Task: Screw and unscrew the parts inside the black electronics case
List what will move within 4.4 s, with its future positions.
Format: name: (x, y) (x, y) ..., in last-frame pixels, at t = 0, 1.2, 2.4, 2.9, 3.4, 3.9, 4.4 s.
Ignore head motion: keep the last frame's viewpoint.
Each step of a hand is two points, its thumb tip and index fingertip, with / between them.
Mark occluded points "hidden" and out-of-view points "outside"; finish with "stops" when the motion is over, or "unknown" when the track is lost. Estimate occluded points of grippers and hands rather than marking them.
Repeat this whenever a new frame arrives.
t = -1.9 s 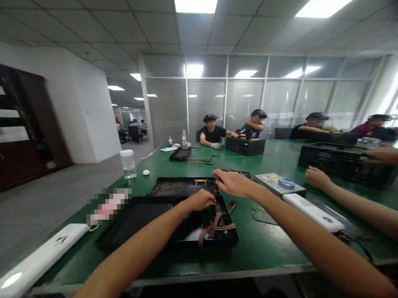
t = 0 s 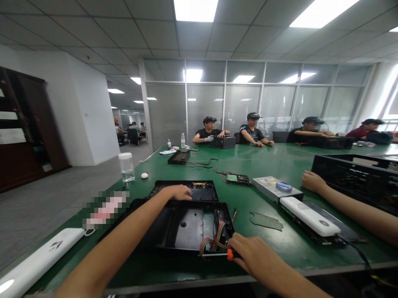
orange-handled screwdriver: (228, 254) (237, 188) (225, 195) (227, 194) (228, 194) (229, 193) (234, 186)
black case panel with ribbon cables: (174, 227) (174, 192) stops
black case panel with small gold circuit board: (184, 191) (174, 222) (171, 228) stops
left hand: (192, 199)/(192, 196) (180, 251)/(183, 255) (205, 214)/(204, 214) (210, 218)/(210, 219) (212, 212)/(213, 214) (215, 213)/(215, 215) (213, 212)/(217, 209)
right hand: (238, 261)/(232, 253) (236, 193)/(232, 190) (225, 198)/(225, 201) (227, 197)/(228, 201) (227, 197)/(229, 201) (229, 197)/(230, 199) (243, 178)/(241, 181)

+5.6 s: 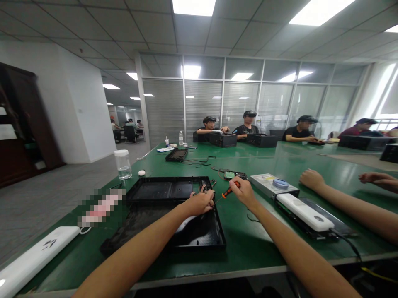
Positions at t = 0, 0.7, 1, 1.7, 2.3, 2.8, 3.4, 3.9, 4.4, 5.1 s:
orange-handled screwdriver: (225, 195) (219, 191) (220, 192) (237, 180) (219, 247) (218, 244) (225, 189) (220, 190) (223, 190) (226, 186)
black case panel with ribbon cables: (170, 190) (170, 190) (170, 190) (170, 190) (171, 188) (172, 184) (172, 220) (170, 221) (168, 225) (169, 224)
black case panel with small gold circuit board: (168, 226) (168, 226) (168, 226) (168, 226) (168, 225) (172, 221) (181, 187) stops
left hand: (210, 209)/(215, 201) (211, 209)/(217, 196) (210, 209)/(217, 200) (215, 215)/(216, 217) (194, 196)/(195, 185) (183, 195)/(186, 190) (177, 252)/(183, 247) (190, 202)/(189, 195) (192, 203)/(196, 200) (208, 203)/(210, 202)
right hand: (231, 183)/(231, 187) (217, 184)/(221, 182) (218, 187)/(223, 186) (248, 175)/(247, 180) (229, 246)/(221, 236) (227, 244)/(224, 241) (226, 195)/(222, 192) (220, 195)/(221, 197) (224, 193)/(225, 193) (226, 191)/(227, 190)

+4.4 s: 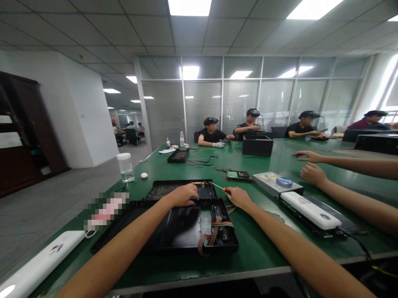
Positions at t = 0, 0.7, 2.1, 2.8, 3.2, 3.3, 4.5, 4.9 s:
orange-handled screwdriver: (225, 190) (228, 186) (228, 190) (217, 191) (217, 192) (217, 191) (237, 173) (228, 265)
left hand: (194, 205)/(198, 201) (210, 203)/(212, 202) (213, 209)/(215, 207) (212, 209)/(214, 208) (211, 208)/(214, 208) (211, 208)/(214, 208) (199, 213)/(192, 212) (191, 199)/(191, 196)
right hand: (226, 193)/(227, 193) (228, 191)/(229, 190) (237, 175)/(237, 179) (217, 185)/(219, 180) (213, 183)/(220, 181) (215, 184)/(221, 181) (236, 179)/(237, 180) (239, 262)/(236, 256)

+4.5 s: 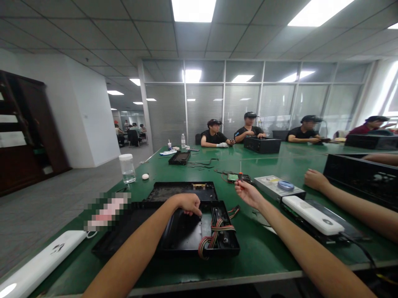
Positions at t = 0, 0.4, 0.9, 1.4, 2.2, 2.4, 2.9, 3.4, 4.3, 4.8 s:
orange-handled screwdriver: (240, 176) (231, 269) (237, 256) (234, 224) (231, 193) (235, 191) (235, 189) (236, 188) (230, 186) (234, 194)
black case panel with ribbon cables: (172, 228) (175, 230) (180, 232) (177, 182) (174, 191) stops
black case panel with small gold circuit board: (183, 191) (184, 192) (182, 191) (179, 201) (171, 226) stops
left hand: (202, 216)/(195, 214) (194, 201)/(193, 198) (188, 199)/(188, 199) (188, 219)/(189, 219) (206, 215)/(207, 213) (207, 212)/(206, 213) (212, 207)/(212, 205) (215, 208)/(217, 209) (215, 211)/(217, 213) (215, 212)/(215, 210)
right hand: (238, 182)/(240, 183) (243, 266)/(239, 260) (246, 258)/(244, 257) (217, 205)/(211, 203) (227, 196)/(230, 203) (230, 193)/(234, 201) (231, 192)/(234, 200) (233, 191)/(235, 199) (234, 194)/(234, 188) (243, 178)/(240, 182)

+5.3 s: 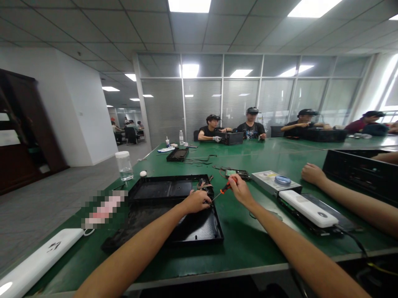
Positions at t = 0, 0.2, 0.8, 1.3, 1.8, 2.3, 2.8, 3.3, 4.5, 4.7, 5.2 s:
orange-handled screwdriver: (222, 192) (222, 192) (213, 188) (231, 182) (236, 174) (224, 207) (223, 256) hidden (230, 189) (227, 184) (216, 191)
black case panel with ribbon cables: (171, 188) (171, 188) (171, 188) (171, 188) (171, 188) (168, 189) (169, 187) (170, 206) (170, 223) (170, 223) (167, 225)
black case panel with small gold circuit board: (168, 222) (168, 222) (168, 222) (168, 222) (168, 222) (168, 222) (167, 228) (182, 187) stops
left hand: (210, 207)/(212, 206) (210, 207)/(210, 205) (211, 208)/(209, 205) (209, 207)/(209, 205) (211, 215)/(209, 215) (196, 193)/(195, 183) (180, 198)/(184, 193) (179, 232)/(183, 226) (188, 202)/(194, 194) (194, 203)/(193, 204) (202, 196)/(202, 197)
right hand: (230, 180)/(229, 181) (229, 181)/(228, 182) (210, 178)/(216, 177) (241, 174)/(239, 180) (244, 172)/(243, 178) (219, 213)/(219, 212) (228, 247)/(227, 247) unknown

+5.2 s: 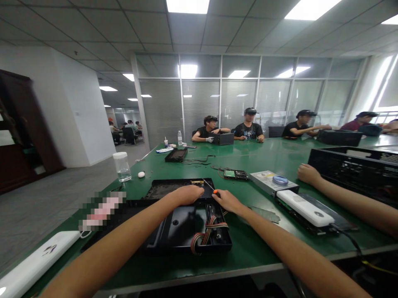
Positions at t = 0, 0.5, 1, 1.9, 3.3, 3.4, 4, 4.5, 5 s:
orange-handled screwdriver: (215, 191) (222, 187) (222, 176) (216, 196) (227, 177) (230, 175) (215, 264) (238, 282) hidden
black case panel with ribbon cables: (165, 226) (164, 228) (164, 228) (164, 228) (164, 228) (164, 228) (162, 228) (175, 237) hidden
black case panel with small gold circuit board: (179, 189) (179, 189) (179, 189) (179, 189) (179, 189) (179, 189) (173, 192) (173, 194) (153, 208)
left hand: (200, 197)/(200, 198) (210, 204)/(212, 206) (208, 207)/(210, 206) (207, 208)/(210, 208) (193, 209)/(194, 209) (186, 216)/(184, 214) (185, 200)/(184, 193) (181, 204)/(182, 202) (178, 226)/(179, 224)
right hand: (214, 195)/(214, 196) (218, 189)/(220, 193) (234, 176)/(232, 177) (218, 184)/(223, 186) (239, 176)/(240, 182) (242, 174)/(241, 180) (226, 254)/(219, 245) (242, 263)/(236, 265) unknown

